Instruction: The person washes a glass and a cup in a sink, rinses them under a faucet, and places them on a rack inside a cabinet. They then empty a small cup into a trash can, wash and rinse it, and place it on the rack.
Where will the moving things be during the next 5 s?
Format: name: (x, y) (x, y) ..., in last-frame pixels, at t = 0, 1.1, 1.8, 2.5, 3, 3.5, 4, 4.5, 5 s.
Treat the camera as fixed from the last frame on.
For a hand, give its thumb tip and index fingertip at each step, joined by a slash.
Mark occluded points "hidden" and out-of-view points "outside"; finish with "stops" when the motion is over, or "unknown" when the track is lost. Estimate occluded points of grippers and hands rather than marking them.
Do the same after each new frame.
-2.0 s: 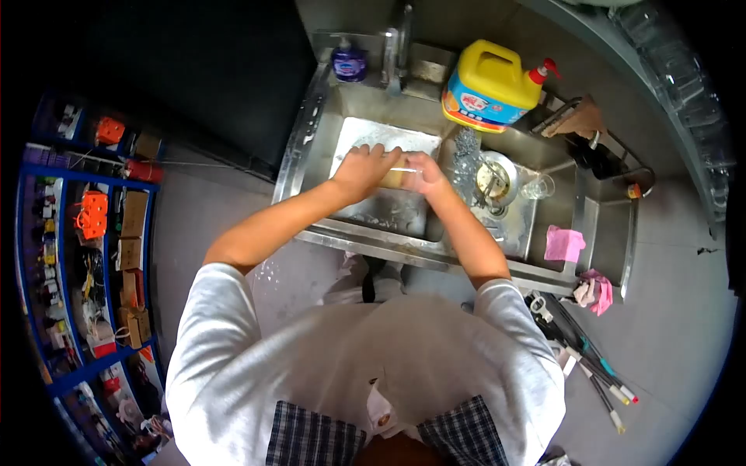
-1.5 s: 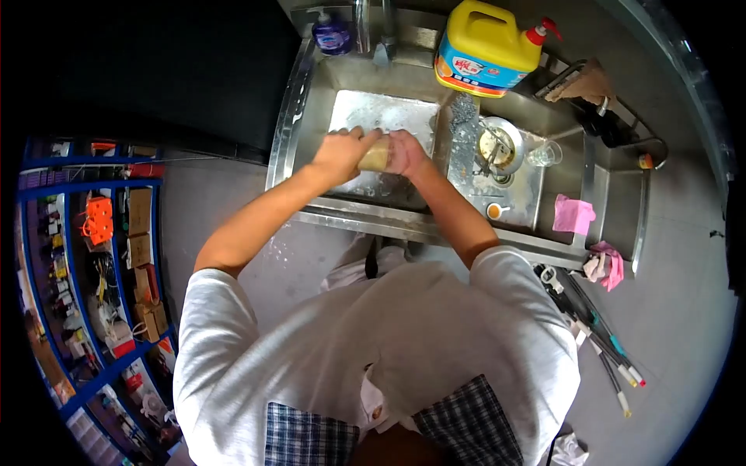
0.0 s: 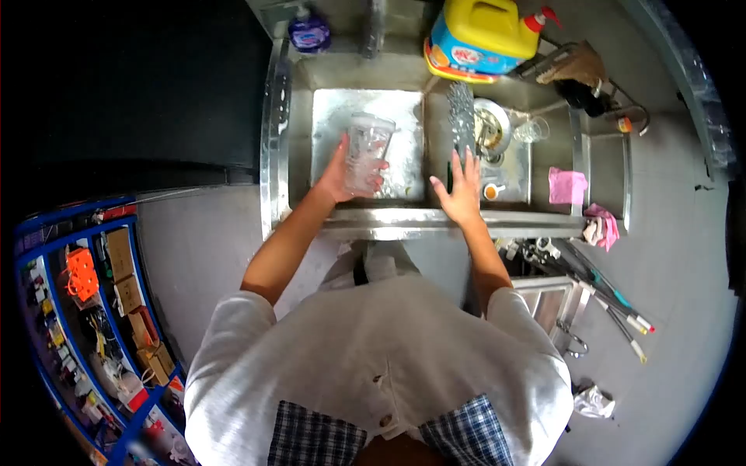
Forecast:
tall clear drinking glass: (367, 154) (377, 130) (376, 100) (375, 101) (355, 109) (379, 111) (396, 111) (362, 115) (359, 111)
left hand: (341, 135)/(382, 145) (363, 115)/(382, 125) (386, 121)/(364, 90) (355, 105)/(363, 86) (360, 106)/(369, 112) (371, 114)/(380, 93) (408, 125)/(399, 81) (377, 124)/(361, 89) (366, 112)/(343, 80)
right hand: (436, 179)/(457, 152) (363, 85)/(367, 85) (366, 102)/(374, 81) (371, 111)/(377, 78) (344, 85)/(347, 74) (398, 100)/(388, 109) (397, 107)/(381, 106) (365, 125)/(353, 130) (368, 105)/(357, 112)

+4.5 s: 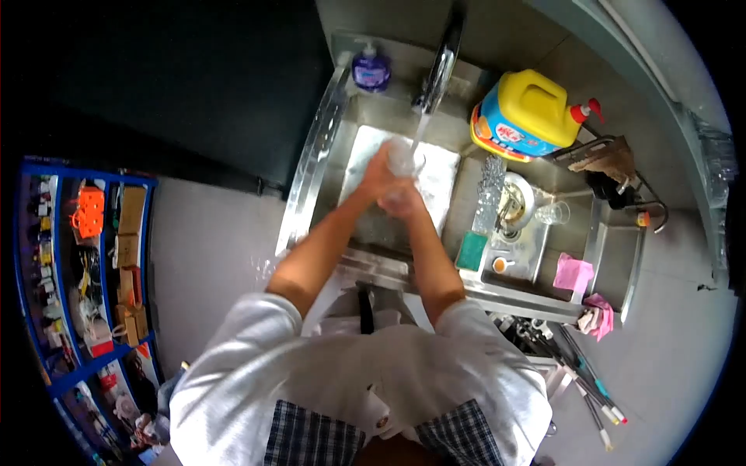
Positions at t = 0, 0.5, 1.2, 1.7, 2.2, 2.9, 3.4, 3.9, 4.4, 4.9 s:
tall clear drinking glass: (400, 168) (398, 163) (424, 157) (415, 154) (421, 161) (402, 158) (408, 174) (406, 170) (411, 169) (422, 152)
left hand: (412, 183)/(405, 145) (404, 168)/(391, 131) (398, 141)/(424, 148) (414, 172)/(398, 124) (427, 175)/(408, 134) (376, 147)/(394, 148) (376, 163)/(385, 170) (411, 181)/(393, 157) (393, 188)/(401, 154) (407, 175)/(417, 141)
right hand: (399, 176)/(387, 178) (407, 158)/(396, 162) (421, 152)/(441, 131) (432, 158)/(414, 157) (425, 149)/(415, 144) (419, 159)/(414, 144) (416, 170)/(409, 161) (417, 176)/(408, 166) (426, 153)/(415, 153) (447, 136)/(428, 139)

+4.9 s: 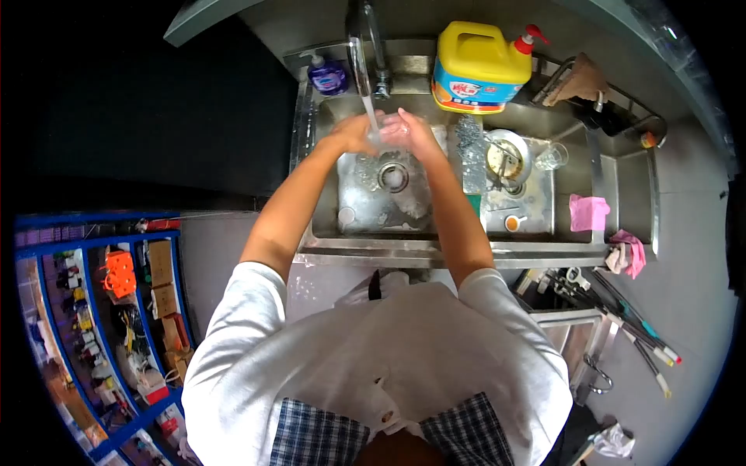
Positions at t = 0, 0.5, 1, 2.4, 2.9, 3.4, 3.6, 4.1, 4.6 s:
tall clear drinking glass: (385, 132) (381, 136) (380, 134) (381, 145) (370, 145) (348, 174) (333, 179) (361, 196) (381, 202)
left hand: (376, 156)/(379, 124) (395, 160)/(384, 131) (390, 156)/(375, 134) (378, 147)/(394, 146) (376, 156)/(374, 149) (341, 196)/(334, 159) (339, 200)/(323, 165) (368, 213)/(338, 189) (275, 236)/(277, 222)
right hand: (402, 110)/(387, 119) (370, 151)/(395, 103) (367, 153)/(383, 117) (376, 149)/(375, 145) (380, 127)/(391, 116) (377, 94)/(383, 89) (375, 91)/(385, 92) (353, 171)/(357, 168) (364, 174)/(385, 174)

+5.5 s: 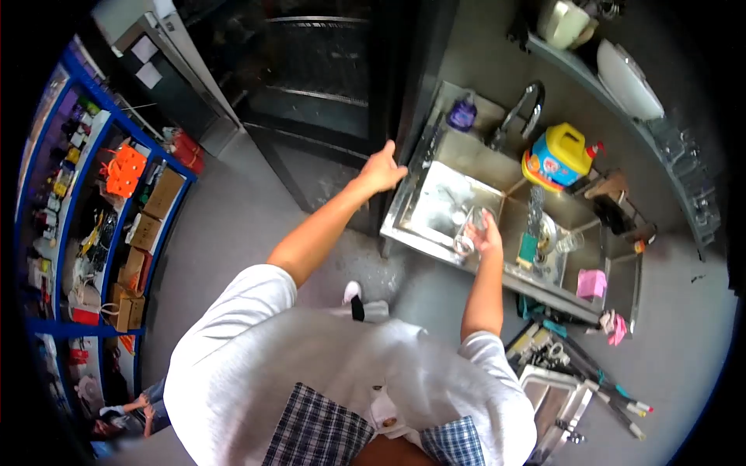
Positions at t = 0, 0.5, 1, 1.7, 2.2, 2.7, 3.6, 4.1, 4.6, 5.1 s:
tall clear drinking glass: (471, 232) (367, 191) (246, 126) outside outside outside outside hidden hidden hidden
black-framed glass cabinet door: (305, 76) (135, 147) (123, 141) (123, 141) (123, 141) (123, 141) (123, 141) (118, 145) (284, 99) (342, 75)
left hand: (406, 171)/(394, 155) (223, 295)/(208, 279) (235, 174)/(202, 137) outside outside outside (252, 172)/(260, 166) (164, 280)/(141, 263) (326, 247)/(322, 210) (404, 142)/(408, 113)
right hand: (485, 211)/(482, 218) (372, 166)/(371, 156) (259, 83)/(262, 100) (239, 10)/outside (246, 20)/(257, 1) (250, 20)/(266, 11) (249, 6)/outside (322, 193)/(322, 192) (509, 268)/(505, 266) (573, 253)/(581, 253)

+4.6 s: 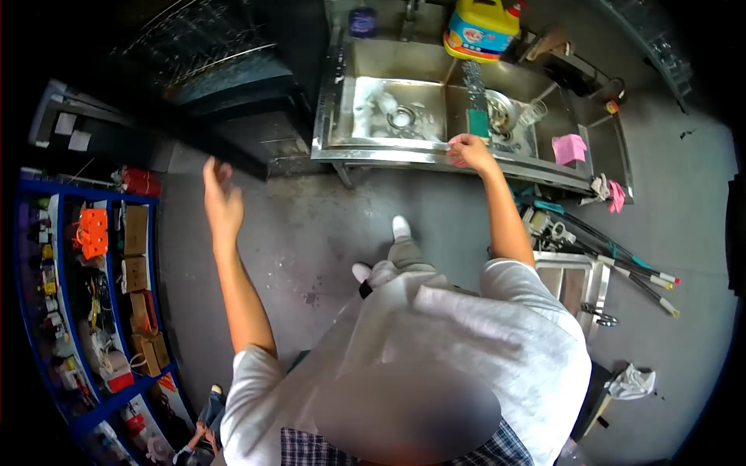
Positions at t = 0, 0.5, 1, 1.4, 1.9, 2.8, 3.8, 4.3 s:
short clear glass cup: (532, 114) (532, 114) (540, 102) (484, 78) (406, 63) (409, 55) (410, 57) (419, 66)
black-framed glass cabinet door: (175, 87) (226, 40) hidden hidden hidden hidden hidden hidden
left hand: (234, 190)/(215, 158) (284, 64)/(273, 37) (347, 112)/(340, 93) (499, 86)/(493, 56) (390, 43)/(407, 48) (398, 40)/(405, 43) (399, 49)/(408, 50) (412, 42)/(407, 37)
right hand: (453, 144)/(449, 144) (535, 120)/(545, 118) (538, 103)/(547, 95) (492, 73)/(487, 62) (405, 35)/(402, 37) (404, 46)/(410, 37) (408, 45)/(413, 32) (425, 51)/(412, 54)

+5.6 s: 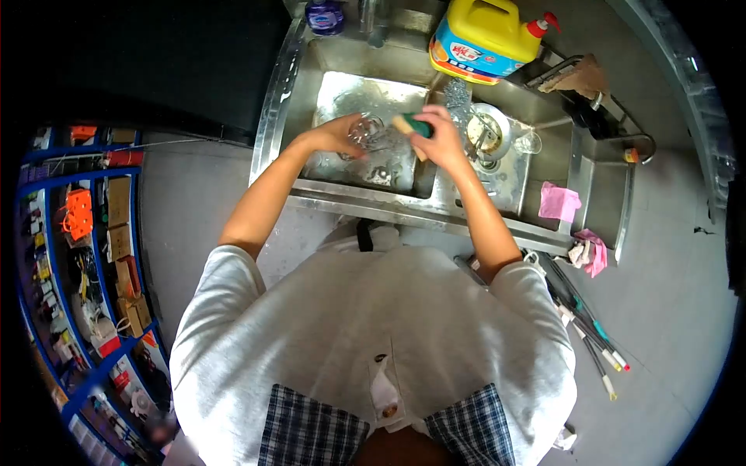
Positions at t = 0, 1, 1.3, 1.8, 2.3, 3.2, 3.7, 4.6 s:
yellow and green sponge: (413, 128) (341, 99) (342, 116) (363, 97) (374, 100) (384, 84) (375, 81) (365, 105)
short clear glass cup: (366, 133) (354, 97) (350, 112) (369, 95) (383, 100) (368, 97) (369, 95) (365, 114)
left hand: (364, 157)/(372, 129) (333, 122)/(353, 81) (332, 146)/(351, 114) (351, 111)/(365, 71) (359, 105)/(373, 82) (386, 121)/(364, 79) (384, 107)/(375, 75) (367, 81)/(376, 76)
right hand: (412, 133)/(420, 116) (346, 101)/(338, 89) (339, 112)/(330, 105) (369, 64)/(359, 75) (376, 71)/(366, 80) (414, 82)/(413, 77) (378, 88)/(382, 60) (367, 115)/(366, 78)

